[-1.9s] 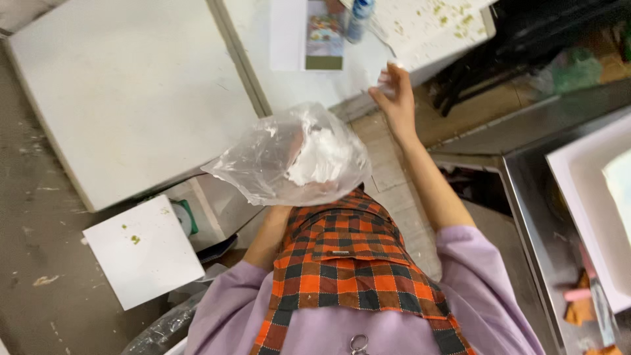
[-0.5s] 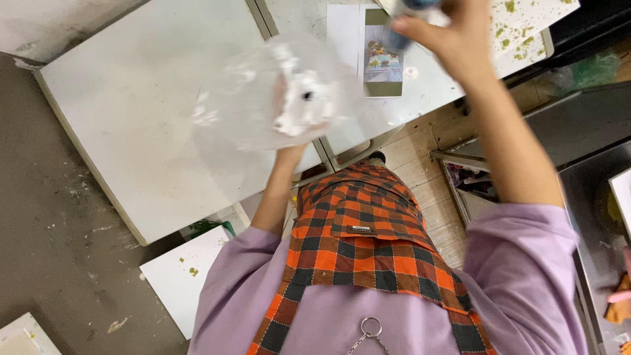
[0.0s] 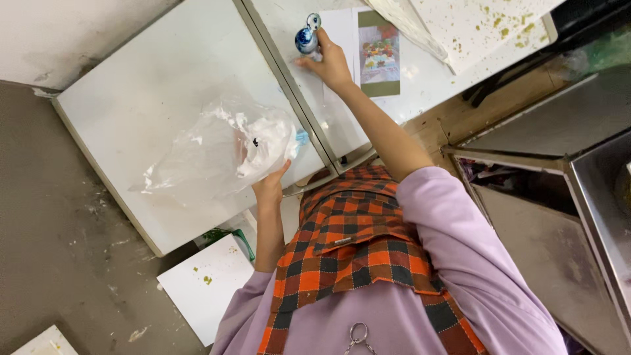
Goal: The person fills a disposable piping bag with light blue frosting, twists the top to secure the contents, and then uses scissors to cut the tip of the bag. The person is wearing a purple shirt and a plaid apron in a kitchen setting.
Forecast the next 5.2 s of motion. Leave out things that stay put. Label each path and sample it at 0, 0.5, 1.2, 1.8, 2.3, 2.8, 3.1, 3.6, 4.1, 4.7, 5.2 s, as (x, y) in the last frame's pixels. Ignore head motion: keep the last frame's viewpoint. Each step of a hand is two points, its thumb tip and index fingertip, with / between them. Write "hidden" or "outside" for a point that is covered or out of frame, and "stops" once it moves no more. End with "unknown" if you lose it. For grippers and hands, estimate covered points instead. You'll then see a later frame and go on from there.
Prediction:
clear piping bag of light blue frosting: (254, 146) (356, 112) outside outside outside outside outside outside outside outside outside
blue food coloring bottle: (308, 42) (308, 17) stops
left hand: (289, 165)/(262, 144) (374, 146)/(364, 107) (561, 166)/(580, 135) outside outside outside outside outside outside outside outside
right hand: (297, 66)/(313, 33) (374, 148)/(398, 100) outside outside outside outside outside (614, 222)/(617, 205) outside outside outside

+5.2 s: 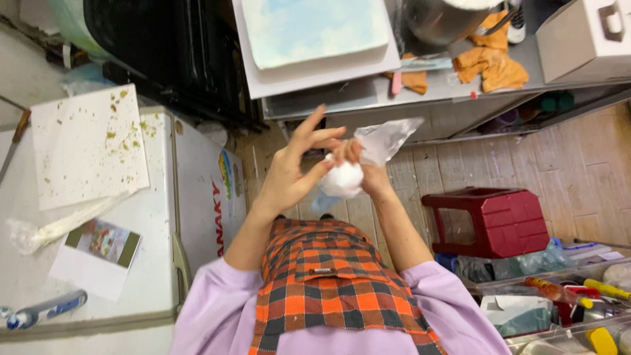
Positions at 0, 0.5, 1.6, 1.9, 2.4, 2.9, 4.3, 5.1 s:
clear piping bag of light blue frosting: (345, 176) (349, 171) (372, 172) (399, 161) (410, 154) (413, 184) (476, 201) (549, 163)
orange cloth: (491, 33) (491, 33) (491, 33) hidden hidden hidden (499, 40) (600, 93)
left hand: (333, 164)/(320, 108) (348, 203)/(313, 134) (366, 201)/(356, 142) (352, 193)/(341, 120) (319, 132)/(313, 98) (345, 151)/(354, 110) (499, 57)/(498, 55) (535, 141)/(557, 122)
right hand: (357, 140)/(345, 149) (386, 145)/(353, 131) (398, 153)/(398, 141) (464, 140)/(439, 157) (493, 157)/(455, 167) (486, 211)/(449, 209) (523, 224)/(504, 223) (611, 176)/(577, 174)

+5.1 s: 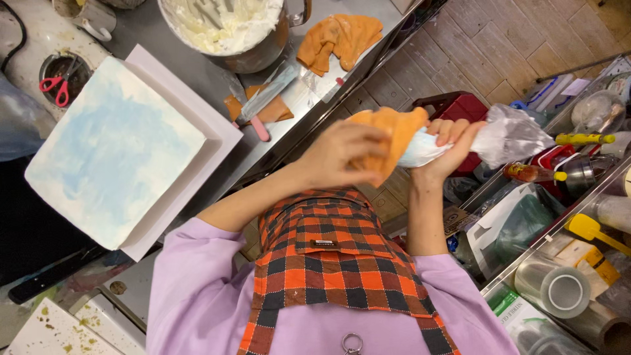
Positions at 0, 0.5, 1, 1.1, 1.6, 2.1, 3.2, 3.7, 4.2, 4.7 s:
clear piping bag of light blue frosting: (424, 146) (406, 160) (501, 178) (510, 186) (500, 187) (464, 176) (396, 164) (404, 175) (398, 177) (339, 186)
orange cloth: (388, 136) (376, 163) (388, 164) (385, 126) (353, 44) stops
left hand: (378, 190)/(385, 153) (376, 196)/(372, 138) (387, 182)/(391, 170) (381, 147)/(383, 127) (399, 165)/(405, 152) (373, 153)/(372, 138) (395, 210)/(380, 118) (377, 206)/(366, 139) (384, 223)/(380, 163) (342, 190)/(338, 139)
right hand: (485, 127)/(453, 144) (479, 136)/(445, 154) (629, 192)/(579, 201) outside/(595, 210) (614, 215)/(563, 213) (596, 208)/(533, 204) (429, 172)/(429, 129) (497, 164)/(454, 179) (459, 148)/(458, 99) (358, 184)/(338, 148)

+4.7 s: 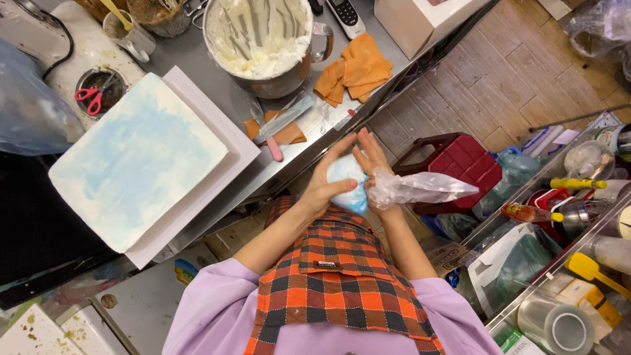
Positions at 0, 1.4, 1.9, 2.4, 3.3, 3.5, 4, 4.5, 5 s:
clear piping bag of light blue frosting: (349, 183) (367, 195) (314, 246) (266, 277) (214, 285) (234, 301) (243, 290) (259, 285) (307, 288)
left hand: (352, 187)/(350, 142) (366, 229)/(356, 166) (283, 280)/(271, 207) (263, 322)/(250, 259) (194, 297)/(173, 243) (246, 341)/(222, 270) (250, 335)/(242, 263) (252, 317)/(237, 264) (261, 322)/(258, 292)
right hand: (369, 180)/(351, 147) (408, 204)/(388, 169) (378, 239)/(351, 246) (301, 248)/(290, 214) (250, 280)/(239, 241) (261, 299)/(244, 256) (275, 310)/(269, 256) (300, 296)/(292, 249) (400, 257)/(368, 282)

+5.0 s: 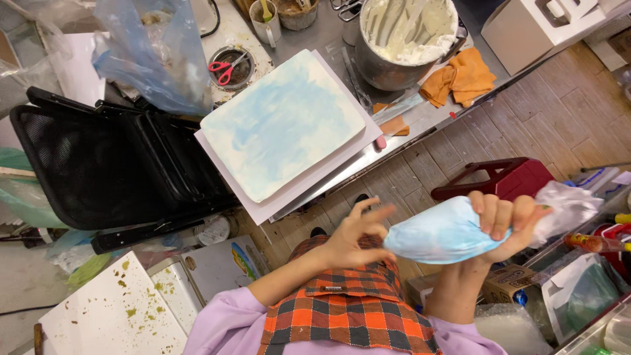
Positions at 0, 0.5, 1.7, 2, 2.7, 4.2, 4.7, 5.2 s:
clear piping bag of light blue frosting: (446, 231) (410, 227) (434, 211) (432, 211) (432, 212) (487, 192) (497, 203) (492, 203)
left hand: (390, 260)/(396, 228) (395, 250)/(398, 214) (346, 207)/(347, 199) (353, 209)/(354, 202) (358, 207)/(357, 204) (496, 229)/(490, 197) (509, 243)/(508, 199) (462, 251)/(462, 223)
right hand: (549, 210)/(515, 229) (446, 211)/(427, 183) (533, 205)/(493, 218) (528, 207)/(489, 218) (527, 215)/(487, 220) (524, 201)/(511, 171) (527, 209)/(515, 174) (560, 173)/(543, 135)

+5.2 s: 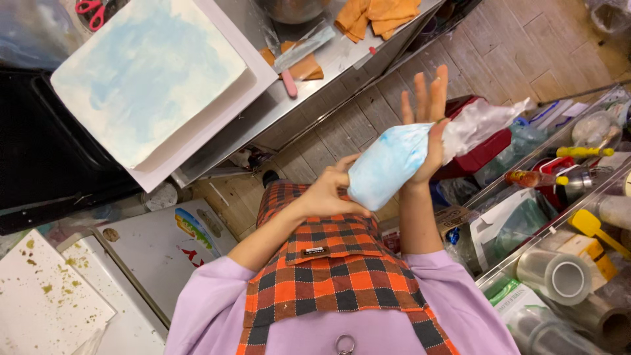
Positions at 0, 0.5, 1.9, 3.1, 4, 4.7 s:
clear piping bag of light blue frosting: (389, 165) (328, 157) (360, 169) (401, 161) (338, 170) (358, 166)
left hand: (364, 215)/(368, 187) (340, 174)/(339, 152) (373, 213)/(374, 187) (391, 199)/(392, 139) (345, 191)/(355, 168) (377, 207)/(374, 175)
right hand: (447, 128)/(437, 85) (353, 162)/(337, 132) (379, 144)/(371, 102) (434, 156)/(438, 117) (356, 190)/(336, 169) (390, 155)/(364, 110)

